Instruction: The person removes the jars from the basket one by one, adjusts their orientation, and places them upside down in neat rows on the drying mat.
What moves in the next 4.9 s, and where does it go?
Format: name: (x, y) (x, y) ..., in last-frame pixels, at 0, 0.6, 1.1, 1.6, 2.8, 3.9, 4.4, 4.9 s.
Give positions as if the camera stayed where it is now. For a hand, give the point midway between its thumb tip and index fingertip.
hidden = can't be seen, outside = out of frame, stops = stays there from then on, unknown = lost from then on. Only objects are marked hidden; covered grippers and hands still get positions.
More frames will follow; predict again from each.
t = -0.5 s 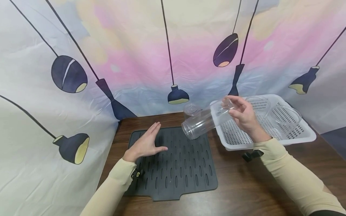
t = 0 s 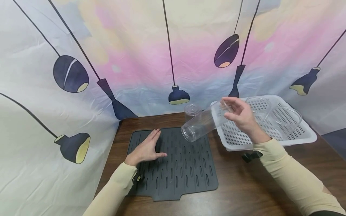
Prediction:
narrow clear plastic jar: (205, 121) (206, 123) (205, 126) (202, 128) (196, 135) stops
right hand: (219, 107) (215, 111) (210, 114) (203, 117) (189, 127) (187, 128) (189, 126) (195, 122)

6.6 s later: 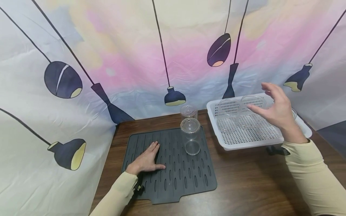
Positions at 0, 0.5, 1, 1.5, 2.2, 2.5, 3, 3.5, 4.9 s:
wide clear plastic jar: (278, 119) (278, 119) (278, 119) (278, 119) (277, 118) (277, 118) (278, 118) (282, 117) (272, 109)
right hand: (252, 96) (269, 94) (279, 99) (281, 107) (280, 115) (279, 115) (279, 116) (284, 109) (271, 100)

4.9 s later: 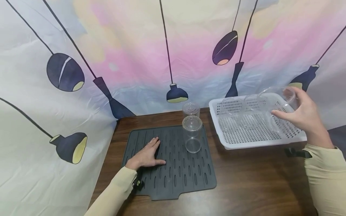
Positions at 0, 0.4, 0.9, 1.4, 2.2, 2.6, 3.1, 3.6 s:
wide clear plastic jar: (277, 110) (266, 107) (259, 104) (248, 104) (232, 102) (225, 101) (218, 101) (210, 104)
left hand: (158, 152) (160, 142) (162, 131) (166, 123) (173, 118) (176, 116) (179, 113) (180, 107)
right hand: (275, 100) (264, 98) (256, 97) (246, 96) (228, 97) (221, 99) (215, 100) (208, 102)

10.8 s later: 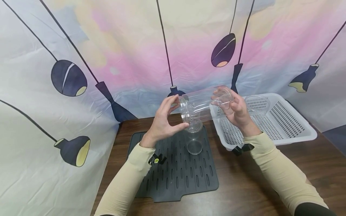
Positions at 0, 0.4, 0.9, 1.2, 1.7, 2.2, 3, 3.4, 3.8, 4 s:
wide clear plastic jar: (207, 106) (210, 107) (211, 110) (211, 113) (208, 122) (205, 129) (203, 138) (202, 144) (200, 147) (199, 149)
left hand: (180, 109) (176, 110) (169, 113) (164, 119) (157, 128) (155, 133) unknown
right hand: (219, 95) (222, 95) (224, 96) (223, 98) (221, 103) (219, 110) (206, 126) (200, 133) (197, 138) (196, 140)

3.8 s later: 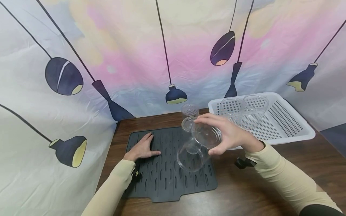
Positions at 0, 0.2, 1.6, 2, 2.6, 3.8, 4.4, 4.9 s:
wide clear plastic jar: (200, 147) (198, 149) (195, 152) (195, 153) (195, 154) (196, 161) stops
right hand: (196, 138) (195, 140) (190, 147) (190, 149) (189, 151) (188, 157) stops

